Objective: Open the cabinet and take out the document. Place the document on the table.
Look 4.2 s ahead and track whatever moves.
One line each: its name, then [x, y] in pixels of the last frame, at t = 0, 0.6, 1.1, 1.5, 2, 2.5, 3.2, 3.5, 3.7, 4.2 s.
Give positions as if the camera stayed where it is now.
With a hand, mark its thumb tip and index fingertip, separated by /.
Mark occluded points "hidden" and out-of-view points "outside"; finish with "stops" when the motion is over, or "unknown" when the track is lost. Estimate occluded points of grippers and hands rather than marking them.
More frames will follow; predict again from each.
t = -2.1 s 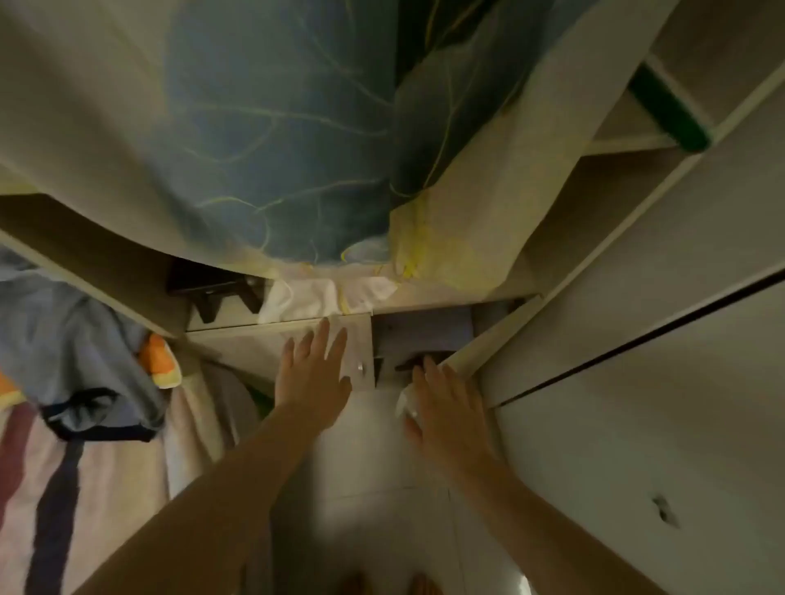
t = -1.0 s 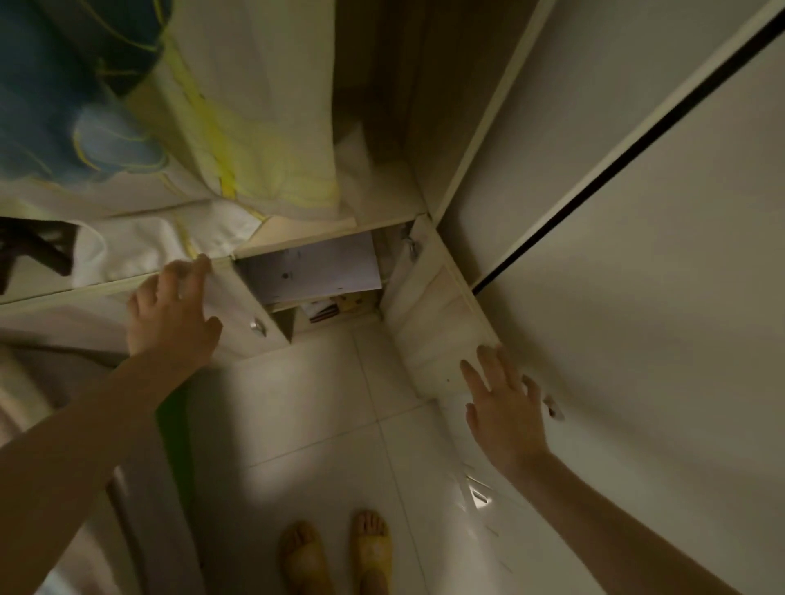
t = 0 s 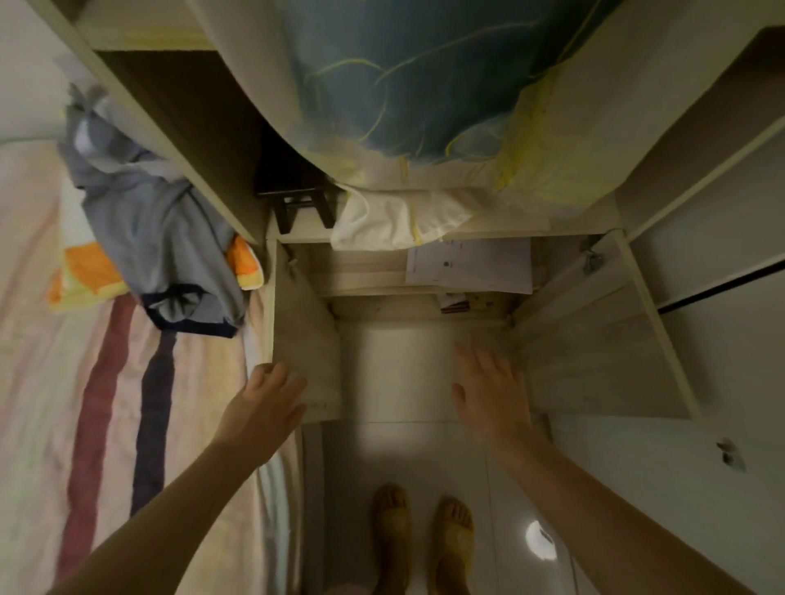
white stapled paper document: [470, 264] [470, 264] [468, 259] [456, 276] [458, 277] [462, 317] [621, 464] hidden hidden hidden
left hand: [298, 414]/[291, 398] [423, 341]/[424, 308] [427, 289]/[425, 261] [410, 303]/[400, 285] [417, 299]/[410, 280] [410, 337]/[398, 311] [457, 480]/[439, 399] outside/[572, 563] unknown
right hand: [454, 378]/[459, 335] [487, 349]/[493, 319] [492, 295]/[489, 270] [495, 299]/[507, 280] [496, 304]/[507, 281] [519, 338]/[528, 313] outside unknown

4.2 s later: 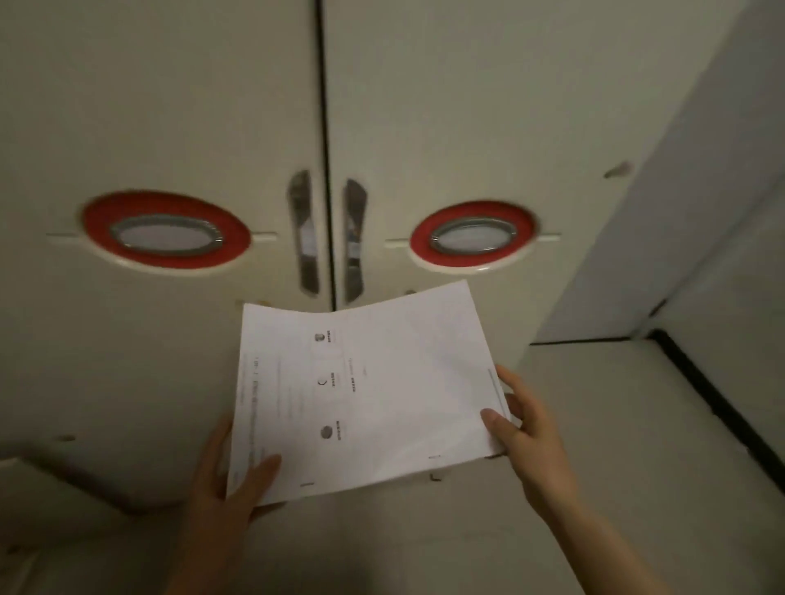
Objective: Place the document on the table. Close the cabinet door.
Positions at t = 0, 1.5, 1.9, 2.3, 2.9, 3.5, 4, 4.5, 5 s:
white stapled paper document: [365, 393] outside outside outside outside outside outside outside hidden
left hand: [281, 452]/[245, 403] outside outside outside outside outside outside outside outside
right hand: [486, 410]/[486, 365] outside outside outside outside outside outside outside outside

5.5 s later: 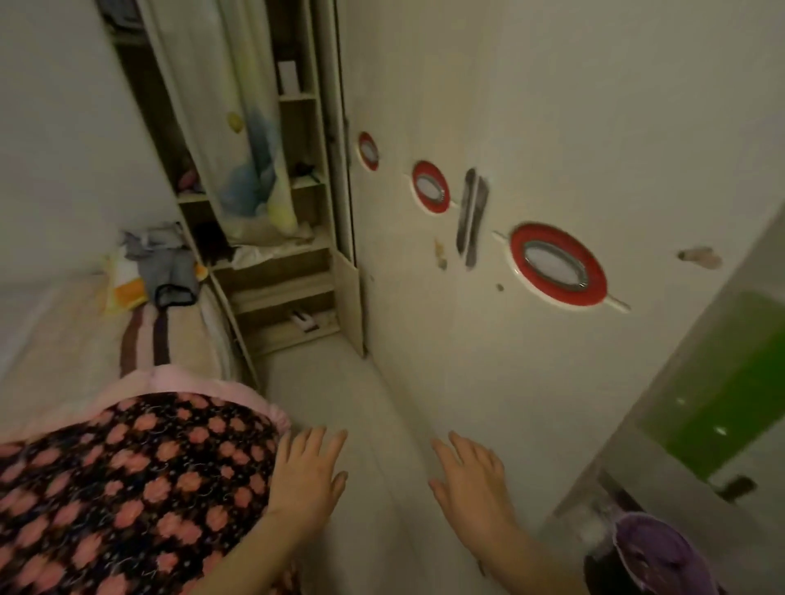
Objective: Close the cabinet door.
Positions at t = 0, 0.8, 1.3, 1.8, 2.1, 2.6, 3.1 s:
light wood cabinet door: [348, 302] [348, 302] [348, 302] [348, 302] [356, 304] [345, 309] [326, 302]
light wood cabinet door: [237, 334] [237, 334] [237, 334] [237, 334] [225, 335] [240, 321] [239, 313]
left hand: [336, 513]/[335, 460] [266, 291]/[257, 276] [266, 253]/[259, 245] [247, 279]/[234, 269] [238, 290]/[223, 284] [259, 271]/[252, 271] [262, 269]/[256, 258]
right hand: [432, 516]/[437, 462] [334, 281]/[332, 266] [315, 246]/[314, 236] [324, 259]/[325, 249] [339, 268]/[342, 256] [318, 268]/[326, 258] [305, 259]/[308, 253]

